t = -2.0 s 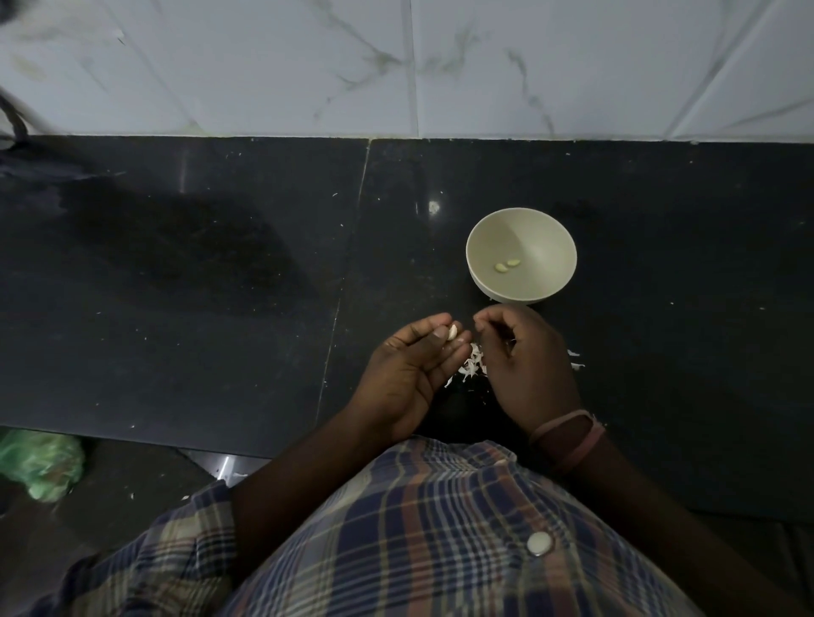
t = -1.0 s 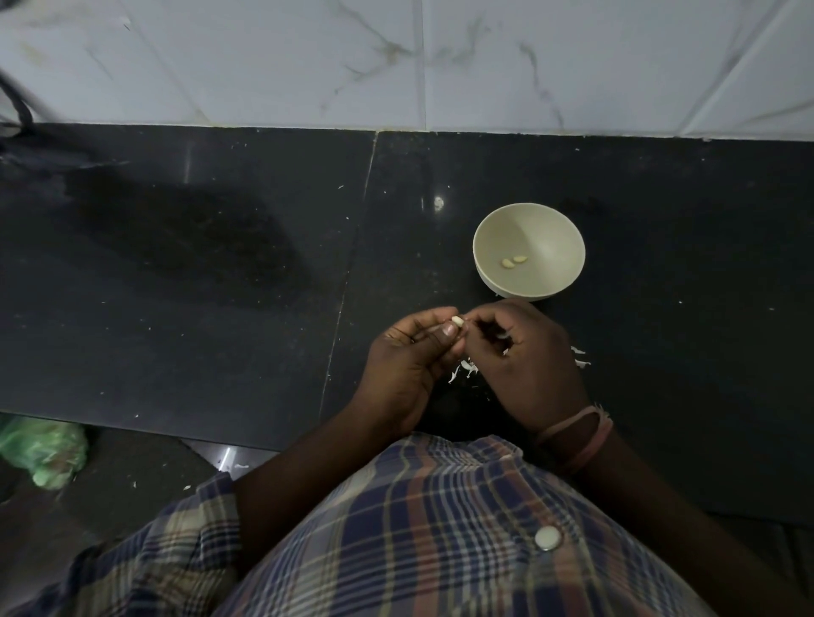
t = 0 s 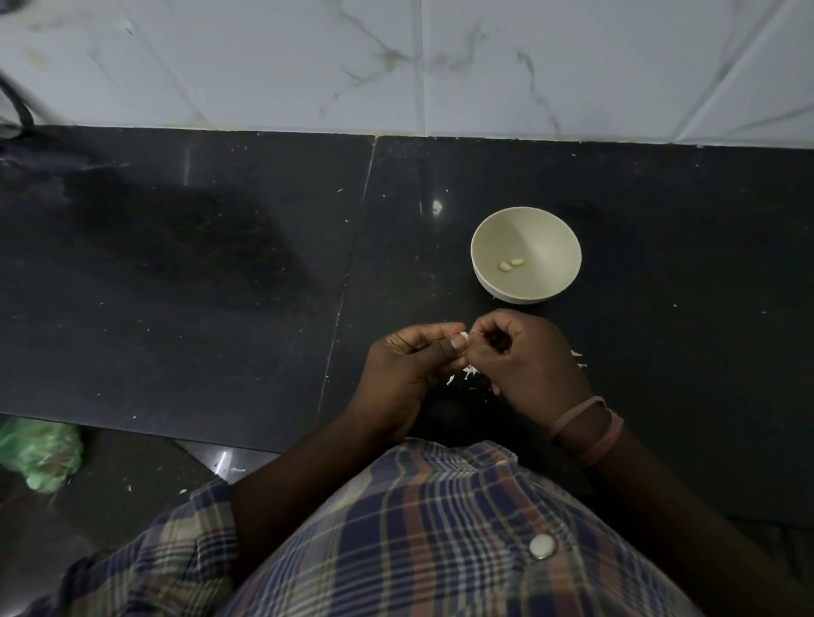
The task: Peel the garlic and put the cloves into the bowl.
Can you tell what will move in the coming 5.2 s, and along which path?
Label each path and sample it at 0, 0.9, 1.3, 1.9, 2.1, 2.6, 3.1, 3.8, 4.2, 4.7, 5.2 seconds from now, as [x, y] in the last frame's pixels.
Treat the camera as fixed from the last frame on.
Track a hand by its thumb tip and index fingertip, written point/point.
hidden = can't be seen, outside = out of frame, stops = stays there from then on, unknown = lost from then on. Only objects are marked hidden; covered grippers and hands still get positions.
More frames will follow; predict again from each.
small pale garlic clove: [464, 337] [459, 328] [453, 326] [450, 324] [453, 323] [458, 324] [459, 320] [463, 324] [461, 322] [450, 328] [455, 321]
left hand: [456, 345]/[462, 333] [451, 329]/[459, 317] [447, 327]/[451, 318] [444, 325]/[451, 310] [446, 329]/[455, 310] [454, 330]/[464, 313] [453, 330]/[458, 313] [454, 326]/[463, 310] [455, 326]/[463, 309] [447, 334]/[451, 310] [445, 327]/[449, 304]
right hand: [469, 343]/[469, 347] [497, 315]/[486, 343] [511, 335]/[495, 341] [482, 325]/[477, 320] [483, 325]/[479, 320] [466, 326]/[468, 328] [465, 322]/[464, 328] [472, 317]/[471, 329] [511, 320]/[487, 329] [511, 332]/[493, 347] [483, 330]/[486, 322]

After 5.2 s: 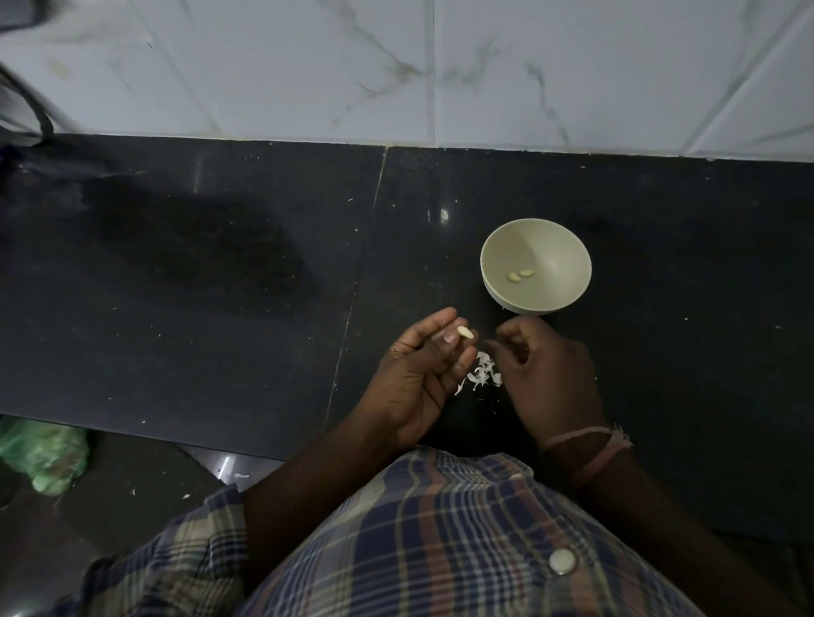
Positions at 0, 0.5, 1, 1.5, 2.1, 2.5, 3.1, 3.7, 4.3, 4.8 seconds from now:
left hand: [455, 338]/[459, 316] [459, 338]/[460, 313] [462, 344]/[458, 315] [459, 339]/[463, 321] [455, 333]/[464, 326] [459, 334]/[467, 323] [459, 340]/[462, 327] [465, 344]/[468, 329] stops
right hand: [493, 342]/[496, 333] [496, 338]/[489, 325] [474, 339]/[472, 333] [468, 342]/[468, 329] [469, 340]/[468, 332] [474, 336]/[475, 325] [471, 332]/[469, 331] [480, 340]/[471, 347] [478, 334]/[477, 344] [484, 329]/[475, 335]

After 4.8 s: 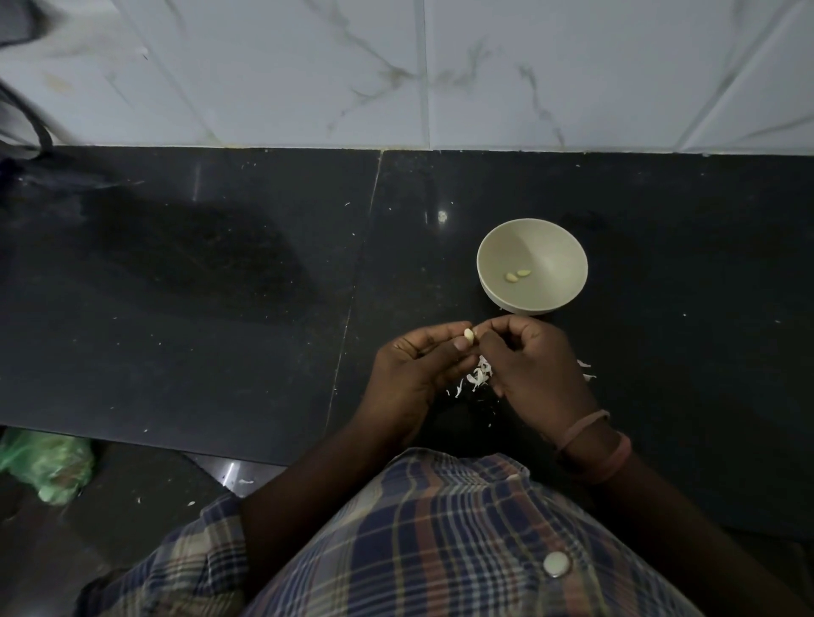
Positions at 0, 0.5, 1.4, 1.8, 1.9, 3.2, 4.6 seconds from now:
right hand: [481, 330]/[472, 336] [487, 315]/[488, 332] [477, 340]/[479, 341] [477, 339]/[483, 347] [480, 338]/[478, 345] [479, 349]/[481, 345] [479, 342]/[468, 326]

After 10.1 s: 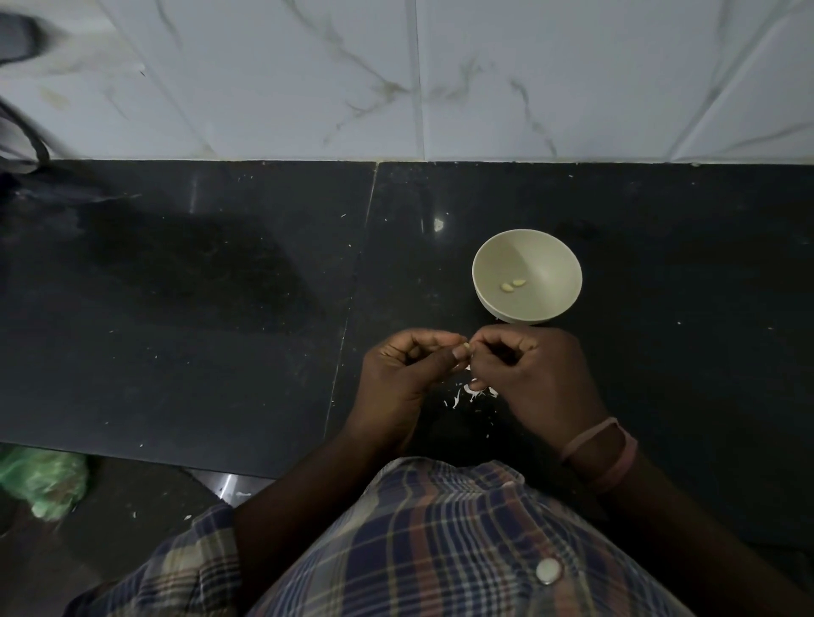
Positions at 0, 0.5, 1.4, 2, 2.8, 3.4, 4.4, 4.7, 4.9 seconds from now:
small pale garlic clove: [467, 347] [469, 345] [467, 335] [472, 337] [510, 312] [533, 283] stops
garlic clove with papery skin: hidden hidden hidden hidden hidden [569, 395] [561, 396] [558, 396] [540, 384]
left hand: [464, 352]/[460, 339] [461, 347]/[465, 336] [460, 330]/[461, 327] [463, 334]/[463, 332] [495, 304]/[492, 297] [456, 335]/[470, 334] [477, 359]/[482, 349] [482, 381]/[486, 364] [507, 379]/[512, 370]
right hand: [477, 350]/[468, 361] [479, 343]/[476, 348] [471, 346]/[482, 325] [481, 335]/[491, 327] [537, 343]/[550, 338] [487, 371]/[480, 353] [548, 390]/[538, 381] [565, 409]/[558, 414] [544, 393]/[539, 385]

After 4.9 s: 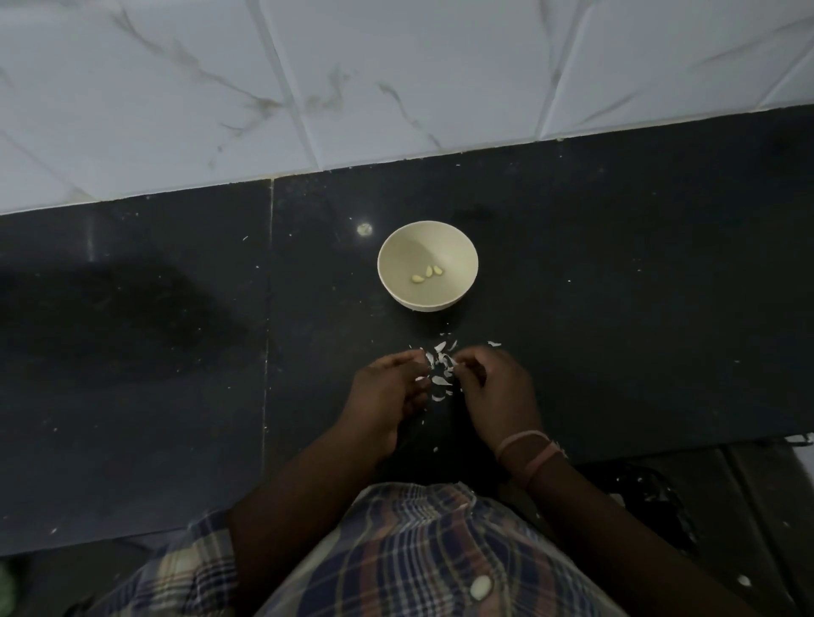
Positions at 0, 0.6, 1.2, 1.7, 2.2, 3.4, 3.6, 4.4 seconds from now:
garlic clove with papery skin: [454, 363] [417, 357] [421, 360] [423, 372] [417, 375] [414, 347] [401, 338] [391, 339]
left hand: [424, 364]/[428, 356] [421, 369]/[418, 358] [422, 365]/[422, 359] [420, 377]/[425, 367] [412, 381]/[421, 371] [414, 355]/[415, 347] [398, 345]/[402, 337] [393, 347]/[392, 342]
right hand: [461, 370]/[456, 364] [429, 362]/[423, 351] [430, 361]/[425, 363] [427, 374]/[420, 376] [422, 376]/[416, 387] [428, 346]/[421, 349] [427, 347]/[417, 353] [442, 353]/[423, 346]

